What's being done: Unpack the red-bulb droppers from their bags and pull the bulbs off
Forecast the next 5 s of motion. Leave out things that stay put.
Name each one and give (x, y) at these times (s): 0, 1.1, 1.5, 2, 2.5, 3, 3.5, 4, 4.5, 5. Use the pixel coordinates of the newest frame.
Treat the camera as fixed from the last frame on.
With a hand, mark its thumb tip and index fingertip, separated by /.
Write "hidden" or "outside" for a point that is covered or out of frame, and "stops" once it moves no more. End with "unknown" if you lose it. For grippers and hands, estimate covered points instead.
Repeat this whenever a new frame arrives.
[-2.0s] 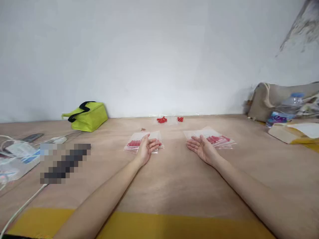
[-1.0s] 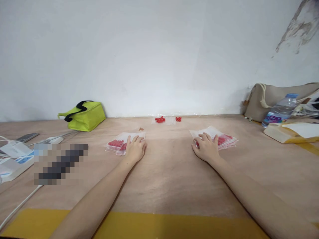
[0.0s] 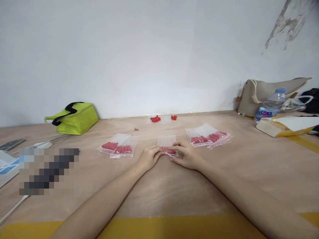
clear zip bag of droppers: (167, 145) (167, 144) (166, 144) (167, 142) (165, 145) (169, 144) (163, 149) (164, 152) stops
left hand: (164, 152)/(165, 154) (166, 151)/(166, 154) (168, 152)/(169, 153) (167, 147)/(166, 151) (162, 147)/(162, 152) (165, 150)/(166, 145) (166, 157)/(167, 157) (164, 157)/(166, 149) stops
right hand: (173, 158)/(169, 149) (172, 152)/(171, 151) (170, 151)/(170, 152) (168, 151)/(166, 152) (165, 157)/(165, 158) (177, 148)/(176, 150) (177, 149)/(172, 146) (175, 157)/(171, 142) (172, 161)/(173, 152) (174, 157)/(172, 152)

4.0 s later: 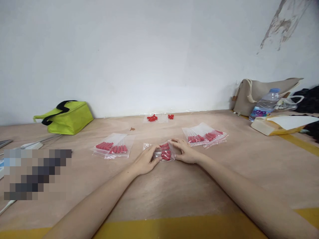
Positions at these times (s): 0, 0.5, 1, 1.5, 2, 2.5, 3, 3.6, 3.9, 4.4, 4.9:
clear zip bag of droppers: (160, 151) (160, 151) (160, 152) (162, 152) (160, 150) (156, 146) (156, 146) (159, 153) (160, 153) (160, 148) (159, 147)
bunch of red-bulb droppers: hidden hidden (166, 152) (172, 147) (184, 136) (175, 138) (178, 141) (180, 135) stops
bunch of red-bulb droppers: hidden hidden hidden hidden (160, 148) (155, 145) (155, 145) (162, 151) (164, 153) (171, 146) (179, 135)
left hand: (160, 157)/(163, 149) (161, 155)/(161, 147) (161, 155)/(161, 148) (161, 156)/(162, 148) (158, 155)/(160, 146) (155, 151)/(155, 144) (154, 151)/(155, 144) (158, 155)/(160, 147) (159, 156)/(161, 147) (157, 154)/(159, 143) (158, 155)/(160, 146)
right hand: (172, 157)/(168, 142) (168, 161)/(169, 151) (171, 156)/(169, 152) (173, 152)/(173, 146) (185, 130)/(186, 129) (179, 145)/(172, 142) (179, 147)/(176, 140) (168, 154)/(170, 150) (168, 155)/(171, 152) (173, 149)/(174, 149) (183, 130)/(184, 129)

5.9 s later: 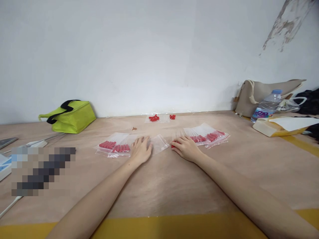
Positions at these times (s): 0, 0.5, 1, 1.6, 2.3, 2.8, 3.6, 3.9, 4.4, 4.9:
clear zip bag of droppers: (156, 144) (145, 138) (126, 136) stops
clear zip bag of droppers: (124, 145) (124, 145) (124, 145) (124, 147) (155, 152) (154, 151) (154, 147) (153, 147) (155, 146) (158, 159)
left hand: (152, 143)/(150, 137) (136, 137)/(136, 136) (121, 133)/(118, 130) (118, 154)/(122, 153) (155, 156)/(156, 158) (163, 156)/(162, 155) (162, 157)/(162, 159) (162, 156)/(165, 156) (159, 153)/(159, 155) (155, 153)/(159, 149)
right hand: (172, 148)/(171, 145) (175, 148)/(174, 147) (175, 148)/(174, 147) (173, 150)/(170, 145) (171, 159)/(167, 151) (171, 151)/(166, 151) (167, 152)/(166, 153) (167, 153)/(166, 156) (165, 153)/(162, 155) (171, 161)/(171, 164)

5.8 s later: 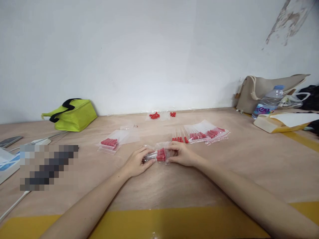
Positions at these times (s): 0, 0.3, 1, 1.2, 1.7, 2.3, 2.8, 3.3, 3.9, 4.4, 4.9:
bunch of red-bulb droppers: hidden (160, 154) (164, 153) (166, 152) (169, 150) (188, 121) (166, 135) (167, 135) (167, 139) (170, 136) (170, 136)
single red-bulb dropper: hidden hidden hidden hidden hidden hidden hidden hidden (152, 135) (149, 130) (165, 137)
left hand: (154, 160)/(156, 153) (154, 159)/(155, 154) (152, 159)/(154, 154) (152, 159)/(154, 155) (150, 159)/(151, 154) (146, 158)/(147, 154) (146, 159)/(148, 154) (146, 159)/(148, 154) (146, 156)/(148, 152) (148, 132)/(149, 130) (166, 138)/(164, 137)
right hand: (167, 161)/(163, 151) (165, 160)/(160, 151) (166, 156)/(163, 155) (167, 157)/(165, 152) (169, 149)/(168, 147) (188, 122)/(188, 118) (166, 141)/(165, 142) (166, 144)/(166, 141) (167, 143)/(167, 142) (174, 141)/(175, 142) (184, 148)/(183, 148)

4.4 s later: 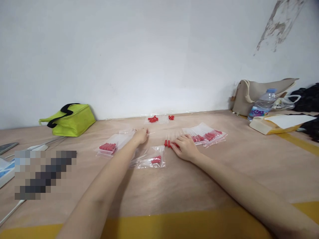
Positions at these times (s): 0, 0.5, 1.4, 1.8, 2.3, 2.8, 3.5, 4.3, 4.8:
clear zip bag of droppers: (151, 157) (151, 157) (152, 157) (151, 159) (152, 158) (150, 156) (138, 152) (129, 142) (127, 140)
single red-bulb dropper: (148, 133) (164, 140) stops
bunch of red-bulb droppers: (154, 161) (154, 161) (154, 161) (155, 162) (166, 155) (179, 130) (159, 143) stops
left hand: (147, 136)/(148, 133) (165, 142)/(163, 141) (154, 165)/(157, 154) (153, 166)/(156, 154) (153, 169)/(157, 153) (154, 176)/(159, 161) (141, 156)/(142, 151) (128, 140)/(126, 137) (114, 140)/(106, 142)
right hand: (172, 144)/(174, 145) (182, 151)/(182, 152) (164, 157)/(162, 157) (159, 167)/(157, 161) (168, 157)/(166, 154) (180, 130)/(180, 128) (155, 149)/(158, 146) (162, 151)/(162, 149) (175, 155)/(175, 156)

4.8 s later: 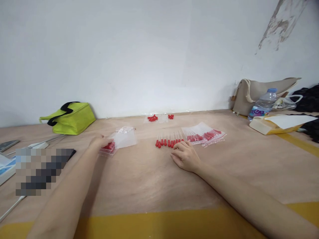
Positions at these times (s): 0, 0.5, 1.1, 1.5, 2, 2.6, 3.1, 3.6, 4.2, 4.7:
clear zip bag of droppers: (110, 143) (103, 153) (153, 163) (157, 162) (155, 161) (155, 165) (155, 164) (157, 164) (160, 163) (160, 163)
left hand: (114, 139)/(106, 140) (104, 151)/(100, 146) (162, 182)/(162, 170) (164, 174)/(166, 152) (165, 168)/(167, 153) (166, 164)/(166, 165) (166, 167)/(164, 172) (161, 163)/(166, 159) (161, 173)/(163, 151) (160, 171)/(163, 154)
right hand: (174, 154)/(173, 156) (174, 154)/(173, 155) (173, 160)/(172, 160) (173, 166)/(170, 165) (171, 162)/(169, 163) (172, 162)/(169, 165) (170, 164)/(173, 170) (172, 167)/(172, 170) (172, 165)/(173, 163) (171, 170)/(170, 158)

